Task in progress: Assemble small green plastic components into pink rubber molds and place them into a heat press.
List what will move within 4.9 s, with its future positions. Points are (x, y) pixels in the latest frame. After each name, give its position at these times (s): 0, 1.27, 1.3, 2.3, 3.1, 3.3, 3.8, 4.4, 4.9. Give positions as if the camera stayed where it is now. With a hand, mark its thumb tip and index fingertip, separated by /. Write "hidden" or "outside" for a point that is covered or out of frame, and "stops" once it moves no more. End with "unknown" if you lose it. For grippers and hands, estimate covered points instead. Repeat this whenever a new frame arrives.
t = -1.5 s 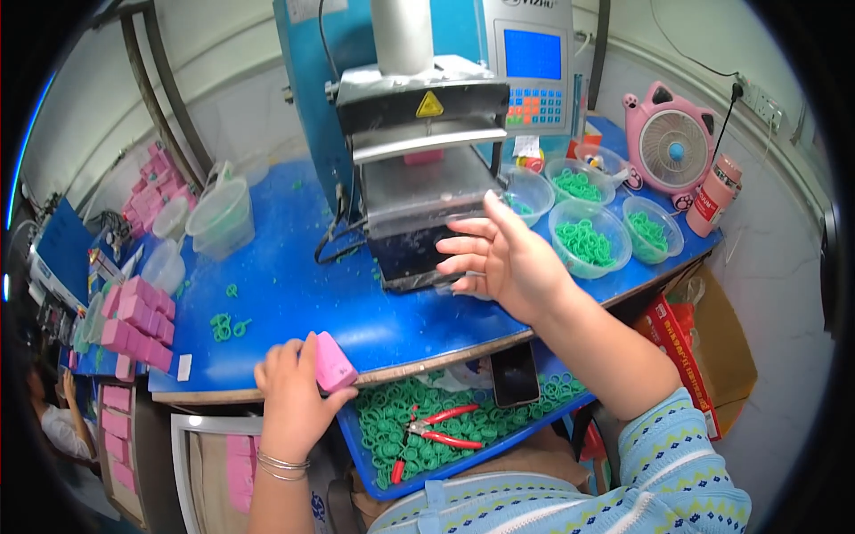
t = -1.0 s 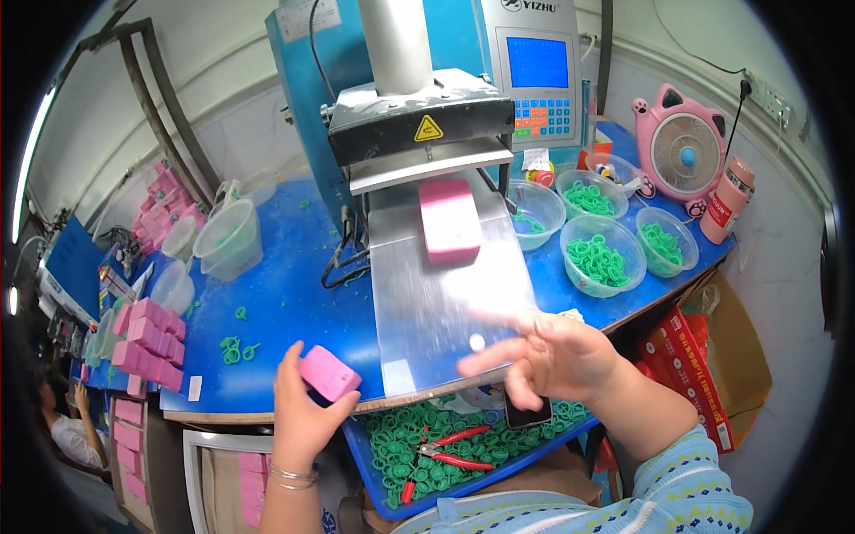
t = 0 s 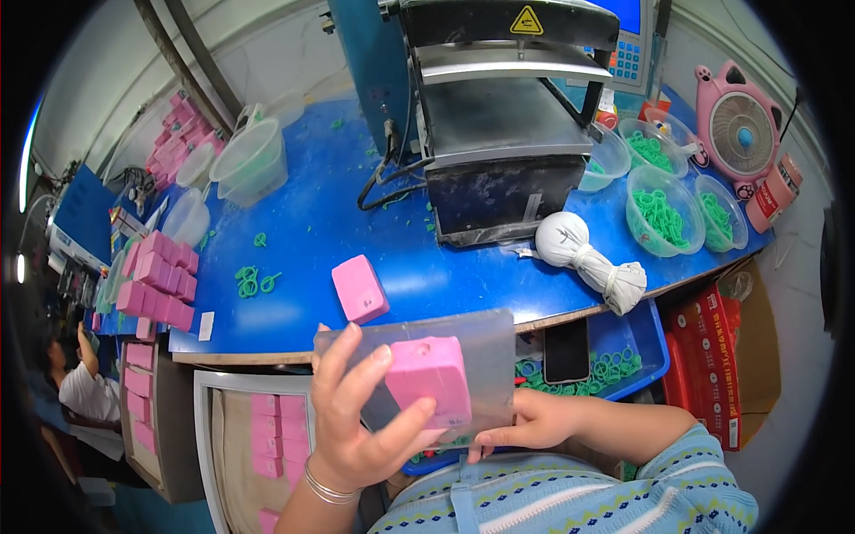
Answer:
pink rubber mold block: (359, 288) (368, 296) (367, 297) (251, 480) (267, 479) stops
large pink rubber mold block: (427, 380) (498, 83) (496, 82) hidden hidden hidden hidden hidden hidden
translucent plastic sheet: (417, 374) (514, 124) (512, 123) hidden hidden hidden hidden (510, 135) (510, 135)
small pink split rubber mold: hidden hidden hidden hidden (270, 516) (290, 469) (461, 421) (429, 402) (386, 395)
pink and yellow mold plug: hidden hidden hidden hidden hidden hidden hidden (445, 395) (459, 331)
left hand: (438, 416)/(432, 400) (400, 315)/(337, 256) (399, 316)/(335, 256) (272, 478)/(224, 474) (289, 515)/(246, 498) (287, 466)/(281, 453) (494, 441)/(462, 392) (429, 415)/(416, 388) (361, 400)/(357, 381)
right hand: (481, 440)/(445, 419) (606, 133)/(561, 133) (606, 133)/(567, 136) (637, 127)/(620, 136) (604, 164)/(589, 174) (494, 325)/(486, 320) (454, 428)/(451, 388) (462, 372)/(481, 413) (477, 309)/(500, 323)

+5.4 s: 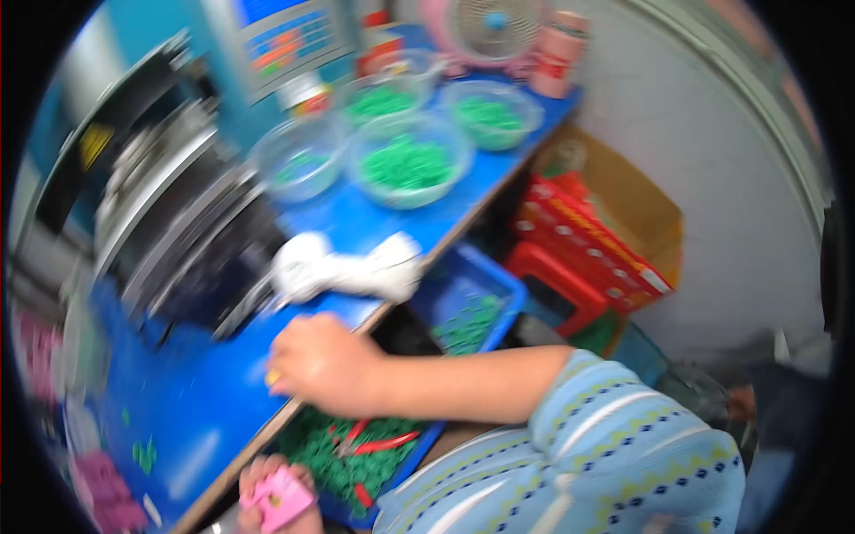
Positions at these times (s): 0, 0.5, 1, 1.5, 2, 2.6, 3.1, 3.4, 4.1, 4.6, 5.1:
small pink split rubber mold: (279, 498) (251, 471) (282, 467) (314, 462) (297, 459) (315, 458) (318, 455) (320, 455) (275, 511) (286, 497) (267, 498)
pink and yellow mold plug: (274, 379) (275, 360) stops
green plastic ring with stem: hidden hidden hidden hidden hidden hidden hidden (319, 457) (247, 500) (275, 499) (260, 490)
left hand: (253, 518)/(245, 488) (212, 489)/(231, 430) (343, 482)/(271, 432) (344, 477)/(292, 440) outside/(260, 442) (331, 489)/(268, 440) (338, 463)/(282, 431) (329, 471)/(287, 442) (201, 489)/(251, 482) (222, 481)/(246, 448) (202, 485)/(223, 443)
right hand: (287, 393)/(283, 375) (311, 502)/(285, 480) (287, 458)/(289, 444) (309, 494)/(325, 450) (315, 489)/(349, 462) (315, 466)/(333, 454) (338, 479)/(337, 438) (339, 445)/(337, 419) (337, 510)/(340, 481) (299, 488)/(271, 480) (297, 476)/(265, 451)

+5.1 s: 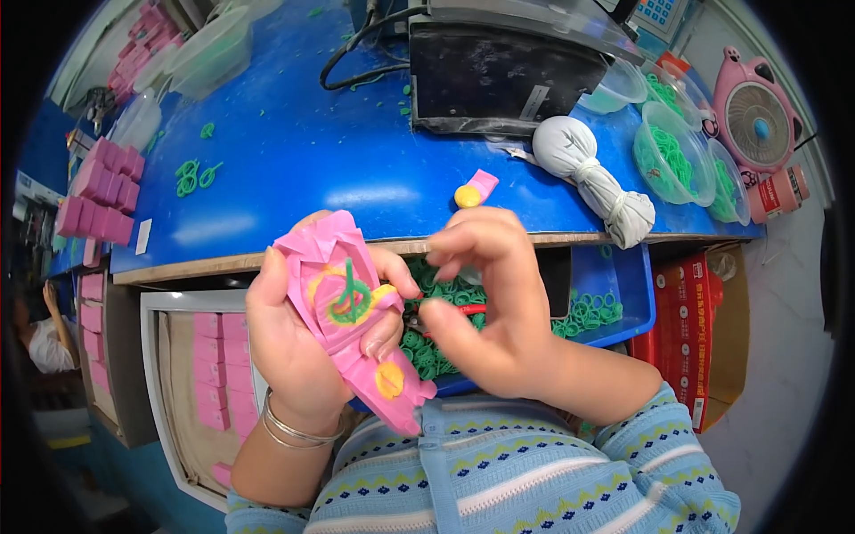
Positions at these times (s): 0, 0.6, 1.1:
small pink split rubber mold: (350, 318) (346, 358) (413, 375)
green plastic ring with stem: (350, 302) (411, 377) (389, 318)
left hand: (270, 244)/(359, 216) (377, 402)/(294, 268) (410, 334)/(407, 277)
right hand: (412, 317)/(413, 263) (404, 398)/(408, 368) (425, 319)/(423, 306)

